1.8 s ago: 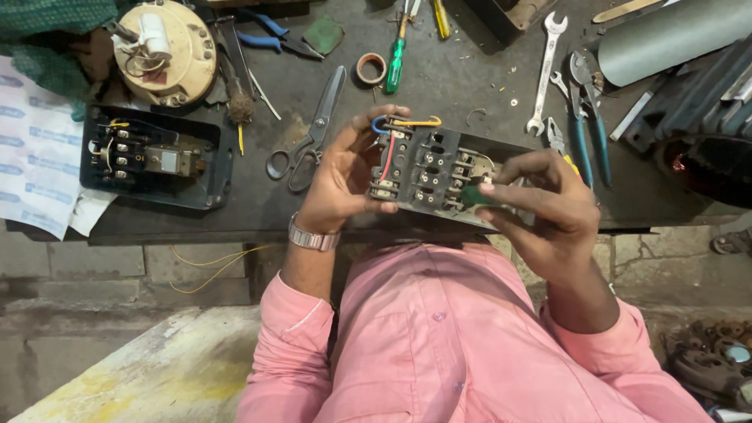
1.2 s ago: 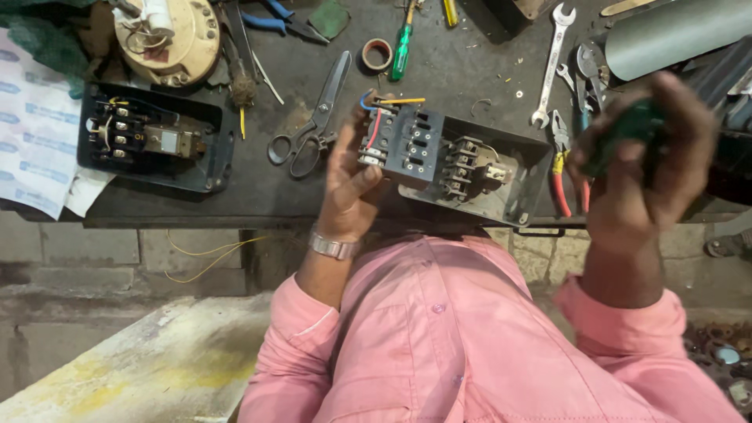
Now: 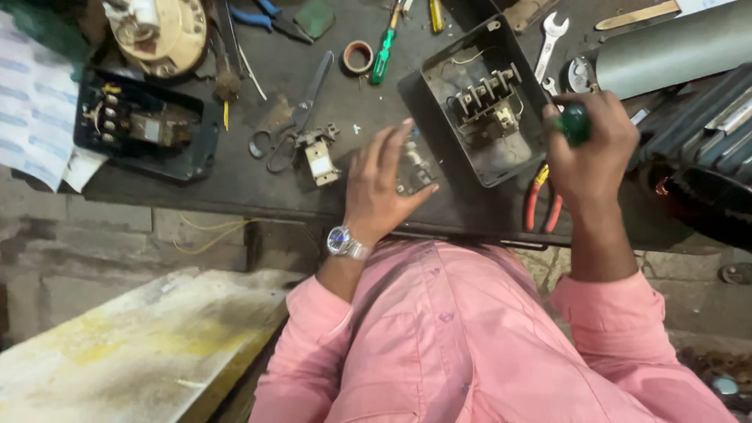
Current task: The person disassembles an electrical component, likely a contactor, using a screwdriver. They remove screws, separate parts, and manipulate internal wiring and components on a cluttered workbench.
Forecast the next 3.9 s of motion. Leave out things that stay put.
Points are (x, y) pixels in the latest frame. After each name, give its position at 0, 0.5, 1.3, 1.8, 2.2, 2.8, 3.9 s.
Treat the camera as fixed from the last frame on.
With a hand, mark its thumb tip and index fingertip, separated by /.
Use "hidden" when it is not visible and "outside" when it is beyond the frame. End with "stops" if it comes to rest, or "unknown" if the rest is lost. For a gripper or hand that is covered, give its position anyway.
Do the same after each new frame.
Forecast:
large green-handled screwdriver: (572, 122) (576, 201) (461, 177) (449, 176) (444, 178) (408, 173) (411, 165)
left hand: (434, 191)/(404, 120) (423, 202)/(392, 131) (417, 200)/(407, 165) (417, 199)/(404, 161) (418, 198)/(395, 158) (417, 198)/(390, 157) (413, 196)/(396, 157)
right hand: (554, 117)/(565, 109) (606, 203)/(574, 192) (494, 183)/(463, 183) (472, 176)/(461, 175) (498, 170)/(470, 187) (410, 185)/(418, 156) (425, 186)/(428, 149)

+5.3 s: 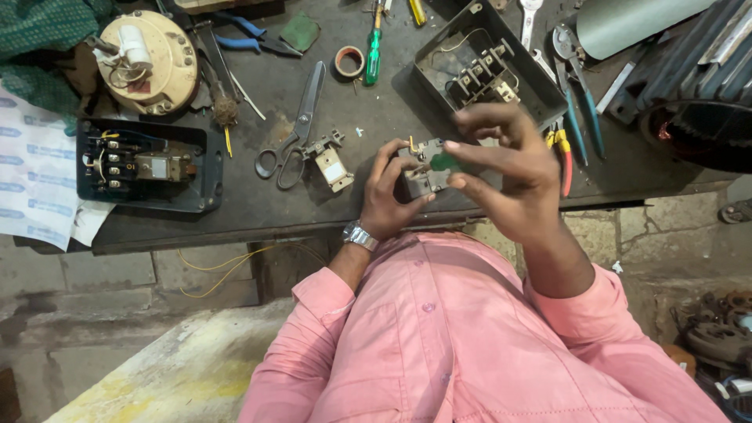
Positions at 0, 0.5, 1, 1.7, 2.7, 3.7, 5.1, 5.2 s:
large green-handled screwdriver: (438, 163) (441, 159) (472, 146) (500, 131) (485, 125) (464, 128) (454, 136) (460, 128)
left hand: (432, 197)/(417, 164) (418, 183)/(415, 163) (416, 177)/(414, 164) (392, 135)/(389, 131) (438, 193)/(427, 137) (434, 197)/(419, 134) (438, 203)/(415, 146) (440, 199)/(414, 147)
right hand: (458, 172)/(455, 141) (453, 171)/(452, 141) (499, 143)/(510, 108) (521, 127)/(530, 100) (506, 114)/(517, 96) (474, 118)/(485, 98) (466, 126)/(472, 96) (476, 123)/(478, 96)

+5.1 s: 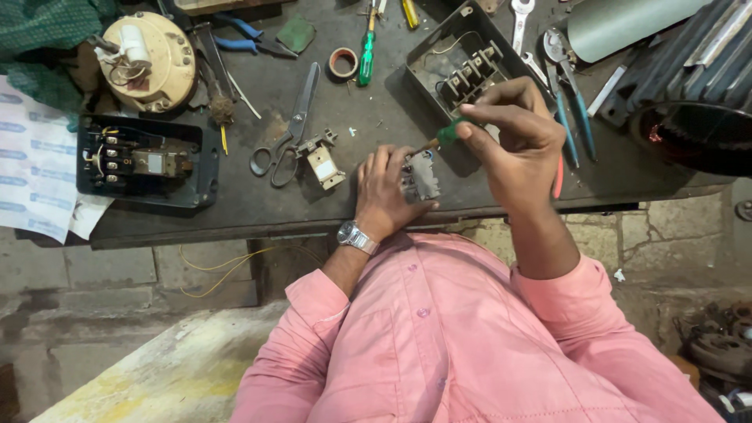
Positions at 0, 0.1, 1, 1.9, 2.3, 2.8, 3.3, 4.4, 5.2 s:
large green-handled screwdriver: (443, 137) (449, 130) (439, 144) (439, 134) (448, 132) (492, 145) (500, 164) (454, 171) (463, 169)
left hand: (434, 206)/(411, 149) (436, 201)/(409, 150) (419, 165)/(407, 158) (418, 165)/(406, 156) (422, 165)/(407, 155) (386, 130)/(376, 115) (423, 200)/(423, 169) (426, 197)/(432, 180) (430, 196)/(432, 173)
right hand: (455, 128)/(460, 98) (465, 125)/(466, 98) (452, 138)/(456, 105) (455, 141)/(455, 108) (463, 131)/(471, 92) (511, 139)/(530, 107) (529, 155)/(546, 128) (475, 171)/(473, 152) (473, 172)/(479, 143)

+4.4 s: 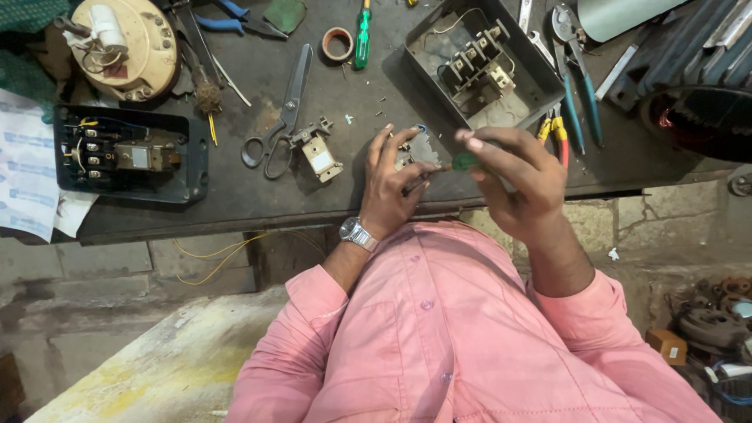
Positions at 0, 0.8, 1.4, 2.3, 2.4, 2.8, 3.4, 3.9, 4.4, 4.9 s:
grey contactor block: (418, 153) (422, 156) (434, 142) (440, 155) (439, 157) (425, 155) (393, 154) (437, 145) (419, 149) (421, 151)
large green-handled screwdriver: (457, 163) (466, 162) (450, 186) (420, 169) (419, 169) (403, 163) (370, 157) (465, 175) (468, 167) (472, 160)
red and yellow pliers: (556, 133) (556, 133) (556, 133) outside outside outside hidden hidden hidden hidden
left hand: (426, 186)/(433, 169) (430, 186)/(432, 162) (463, 183)/(467, 168) (442, 177)/(451, 166) (441, 177)/(448, 164) (424, 173)/(432, 159) (388, 172)/(397, 159) (447, 196)/(443, 172) (443, 176)/(444, 150) (459, 184)/(430, 150)
right hand: (479, 163)/(477, 143) (477, 165)/(484, 133) (555, 133)/(586, 99) outside outside outside/(737, 249) outside (471, 233)/(479, 190) (458, 190)/(443, 163) (457, 194)/(446, 166)

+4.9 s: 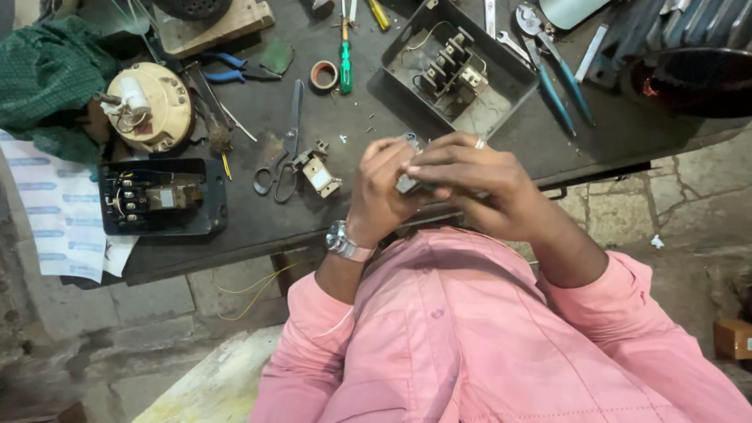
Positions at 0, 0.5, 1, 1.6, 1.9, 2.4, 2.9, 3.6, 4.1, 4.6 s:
grey contactor block: (410, 165) (411, 155) (407, 155) (408, 158) (402, 156) (407, 154) stops
large green-handled screwdriver: (450, 165) (452, 158) (481, 145) (476, 152) (477, 156) (486, 147) (460, 149) (448, 156) (450, 157) (455, 158)
left hand: (449, 190)/(416, 162) (425, 182)/(423, 171) (424, 184)/(419, 169) (422, 180)/(417, 172) (422, 174)/(417, 164) (428, 182)/(416, 161) (419, 189)/(424, 160) (415, 186)/(427, 166) (424, 181)/(428, 166) (424, 182)/(422, 165)
right hand: (442, 200)/(425, 175) (460, 157)/(459, 126) (487, 143)/(494, 114) (479, 157)/(482, 128) (481, 158)/(485, 129) (499, 146)/(504, 121) (473, 148)/(475, 124) (475, 152)/(463, 138) (468, 167)/(456, 141) (456, 172)/(458, 133)

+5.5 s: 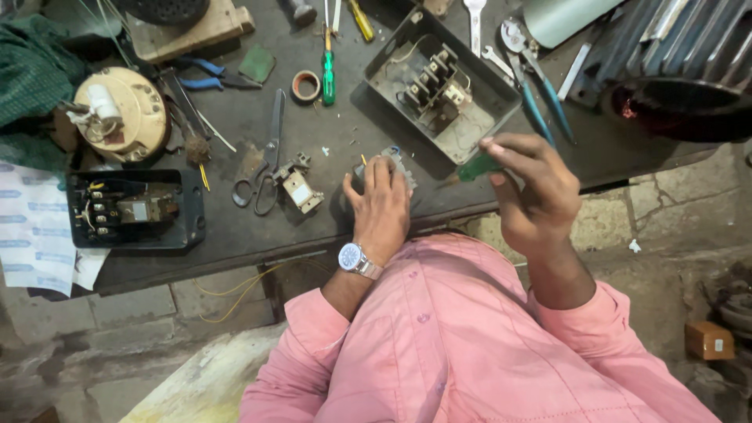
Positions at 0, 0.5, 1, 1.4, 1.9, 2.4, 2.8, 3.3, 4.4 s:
grey contactor block: (391, 172) (384, 182) (384, 182) (386, 180) (387, 185) (397, 184) (414, 173) stops
large green-handled screwdriver: (472, 169) (472, 166) (465, 166) (461, 180) (491, 183) (514, 175) (534, 167) (526, 195) (468, 185)
grey ribbed contactor cover: hidden hidden hidden hidden (362, 198) (370, 190) (350, 188) (381, 201) (268, 121)
grey ribbed contactor cover: hidden hidden hidden hidden (403, 179) (416, 180) (507, 133) (548, 151) hidden
left hand: (409, 192)/(399, 171) (349, 151)/(349, 144) (340, 142)/(338, 142) (395, 210)/(367, 152) (376, 221)/(351, 163) (389, 213)/(363, 156) (352, 228)/(338, 149) (365, 244)/(372, 157) (294, 142)/(248, 85)
right hand: (492, 171)/(494, 148) (487, 168)/(488, 146) (485, 166)/(478, 146) (440, 185)/(429, 148) (411, 207)/(383, 145) (418, 211)/(406, 154) (525, 154)/(511, 114) (604, 152)/(536, 122) (430, 192)/(422, 158)

